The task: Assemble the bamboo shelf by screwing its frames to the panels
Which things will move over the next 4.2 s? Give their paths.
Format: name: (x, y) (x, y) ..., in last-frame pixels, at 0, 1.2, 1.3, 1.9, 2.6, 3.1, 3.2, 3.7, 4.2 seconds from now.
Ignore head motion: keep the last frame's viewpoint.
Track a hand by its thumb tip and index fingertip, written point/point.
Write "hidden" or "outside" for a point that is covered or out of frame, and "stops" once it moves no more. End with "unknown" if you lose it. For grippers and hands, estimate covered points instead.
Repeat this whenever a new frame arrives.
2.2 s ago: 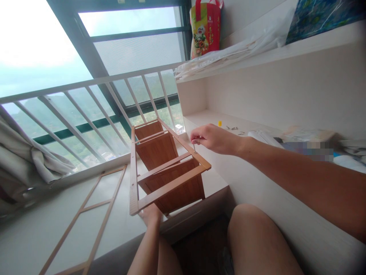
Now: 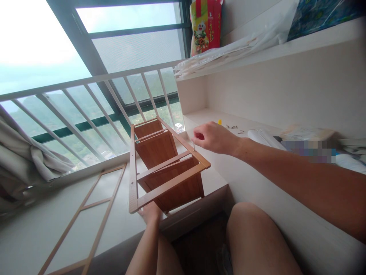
right hand: (194, 139)/(202, 144) (198, 140)/(198, 146) (197, 140)/(198, 146) (197, 138)/(198, 144) (198, 138)/(196, 146) (193, 141)/(196, 146) (193, 141)/(196, 146) (196, 141)/(193, 147) (195, 143)/(191, 148)

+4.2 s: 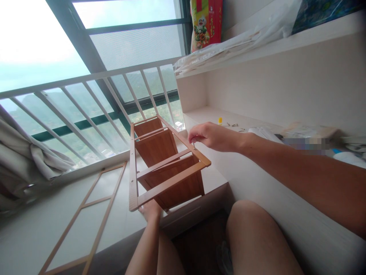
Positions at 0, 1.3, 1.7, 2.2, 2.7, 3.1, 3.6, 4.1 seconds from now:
small metal hex key: (193, 144) (194, 143) (194, 143) (194, 142) (191, 137) (197, 134) (195, 144) (195, 145)
right hand: (195, 141)/(191, 147) (197, 139)/(194, 146) (199, 138)/(194, 145) (195, 140)/(191, 145) (194, 134)/(190, 137) (199, 134)/(195, 137) (200, 141)/(200, 147) (200, 141)/(200, 147)

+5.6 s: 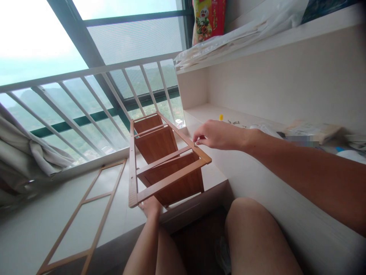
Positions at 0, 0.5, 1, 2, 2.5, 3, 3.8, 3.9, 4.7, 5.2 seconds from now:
right hand: (200, 141)/(196, 147) (199, 140)/(197, 145) (194, 136)/(193, 138) (194, 138)/(194, 142) (191, 137)/(195, 140) (193, 135)/(194, 139) (193, 137)/(194, 142) (193, 138)/(194, 142) (190, 138)/(195, 141) (191, 134)/(194, 137)

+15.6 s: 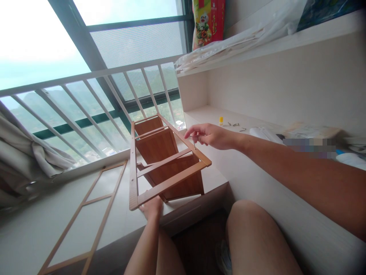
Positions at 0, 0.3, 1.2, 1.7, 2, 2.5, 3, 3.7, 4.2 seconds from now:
left hand: (154, 196)/(153, 192) (155, 195)/(154, 193) (155, 195)/(153, 192) (155, 194)/(154, 192) (157, 194)/(154, 192) (157, 193)/(153, 192) (167, 193)/(163, 184) (165, 197)/(163, 193) (165, 202)/(163, 195)

